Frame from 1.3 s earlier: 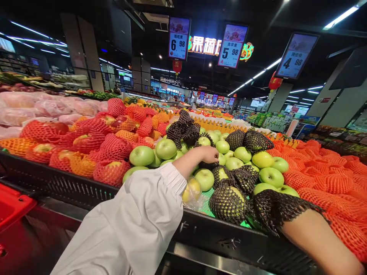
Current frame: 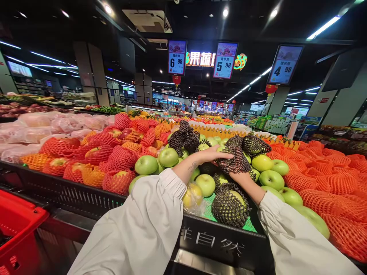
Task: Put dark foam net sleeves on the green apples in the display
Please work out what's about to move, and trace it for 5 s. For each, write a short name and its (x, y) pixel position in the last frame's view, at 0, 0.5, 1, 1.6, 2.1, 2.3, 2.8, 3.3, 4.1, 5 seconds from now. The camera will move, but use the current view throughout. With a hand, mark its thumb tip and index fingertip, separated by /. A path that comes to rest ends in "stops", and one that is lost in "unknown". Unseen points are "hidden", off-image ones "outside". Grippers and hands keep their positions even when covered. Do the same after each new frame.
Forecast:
dark foam net sleeve: (235, 159) (238, 159) (229, 151) (228, 152) (228, 154) (227, 152) (230, 147) (231, 147) (236, 150) (256, 203)
green apple: (227, 158) (229, 156) (225, 152) (226, 153) (226, 155) (225, 153) (229, 148) (230, 147) (234, 150) (256, 205)
left hand: (234, 157)/(230, 152) (238, 162)/(232, 151) (227, 142)/(222, 142) (226, 140)/(226, 145) (224, 140)/(222, 149) (218, 138)/(219, 148) (218, 130)/(217, 137) (234, 161)/(223, 138) (236, 169)/(232, 140) (229, 154)/(225, 134)

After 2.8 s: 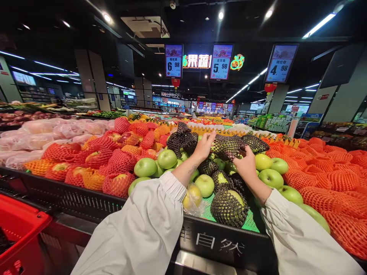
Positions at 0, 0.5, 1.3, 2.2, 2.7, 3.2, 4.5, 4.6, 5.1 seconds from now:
dark foam net sleeve: (228, 147) (228, 146) (232, 149) (254, 202) (260, 210) (262, 217) stops
green apple: (227, 147) (227, 146) (231, 149) (254, 204) (260, 211) (262, 214) stops
bunch of dark foam net sleeves: (182, 139) (182, 139) (182, 139) (182, 139) (182, 139) (182, 139) (188, 133) (206, 133) (220, 165)
left hand: (216, 130)/(215, 137) (232, 160)/(221, 138) (234, 168)/(229, 139) (227, 154)/(223, 133) (224, 153)/(222, 138) (217, 147)/(217, 141) (202, 135)/(198, 127) (210, 137)/(209, 129) (221, 156)/(219, 156)
right hand: (229, 155)/(235, 148) (231, 154)/(232, 149) (230, 148)/(236, 141) (263, 218)/(242, 183) (252, 224)/(250, 202) (260, 206)/(249, 182) (225, 161)/(229, 164) (226, 160)/(228, 158) (231, 161)/(228, 154)

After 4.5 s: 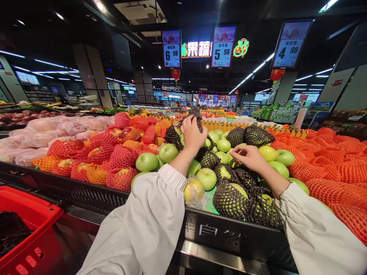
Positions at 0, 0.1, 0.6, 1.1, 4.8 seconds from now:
bunch of dark foam net sleeves: (189, 126) (207, 126) (222, 158) (232, 163) (235, 171)
dark foam net sleeve: hidden hidden hidden (252, 144) (309, 141)
left hand: (203, 127)/(199, 120) (211, 129)/(211, 121) (224, 149)/(222, 149) (222, 155)/(227, 155) (229, 164)/(226, 162)
right hand: (228, 154)/(232, 156) (228, 153)/(231, 151) (233, 153)/(231, 147) (251, 141)/(251, 137) (291, 145)/(306, 140)

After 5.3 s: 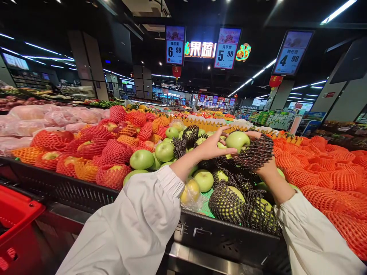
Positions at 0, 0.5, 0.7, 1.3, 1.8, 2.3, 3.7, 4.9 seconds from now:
dark foam net sleeve: (280, 151) (249, 154) (240, 153) (236, 147) (237, 144) (237, 148) (240, 147) (322, 142)
green apple: (237, 142) (233, 148) (231, 148) (238, 150) (237, 145) (239, 150) (237, 148) (322, 144)
left hand: (237, 153)/(231, 130) (244, 164)/(238, 153) (238, 149)/(231, 148) (229, 141)/(227, 140) (229, 136)/(230, 139) (235, 140)/(230, 137) (243, 152)/(232, 146) (237, 142)/(238, 140)

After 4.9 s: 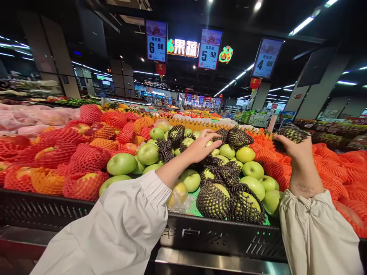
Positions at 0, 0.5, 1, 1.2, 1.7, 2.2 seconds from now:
dark foam net sleeve: (291, 137) (264, 154) (255, 152) (257, 153) (259, 157) (259, 157)
green apple: (291, 139) (265, 154) (255, 153) (257, 154) (260, 157) (260, 157)
left hand: (221, 141)/(222, 138) (219, 140)/(219, 141) (222, 155)/(218, 155) (215, 164)/(215, 160) (212, 139)/(210, 142) (221, 140)/(219, 142)
right hand: (275, 135)/(282, 127) (261, 160)/(264, 148) (252, 160)/(253, 147) (254, 161)/(260, 142) (223, 152)/(218, 148) (217, 152)/(215, 155)

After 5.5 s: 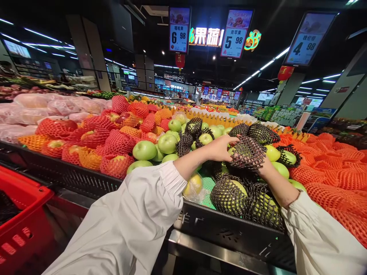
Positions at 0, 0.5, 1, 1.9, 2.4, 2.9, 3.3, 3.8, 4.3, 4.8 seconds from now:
dark foam net sleeve: (248, 154) (248, 154) (249, 155) (239, 144) (242, 147) (242, 147) (239, 146) (241, 146) (232, 156) (225, 164)
green apple: (232, 151) (238, 142) (240, 154) (236, 143) (239, 146) (238, 146) (236, 146) (239, 148) (238, 152) (228, 163)
left hand: (232, 159)/(241, 145) (237, 153)/(236, 137) (238, 170)/(251, 138) (237, 158)/(238, 131) (243, 164)/(241, 136) (243, 162)/(242, 136) (234, 160)/(237, 133) (234, 164)/(243, 128) (202, 149)/(203, 137) unknown

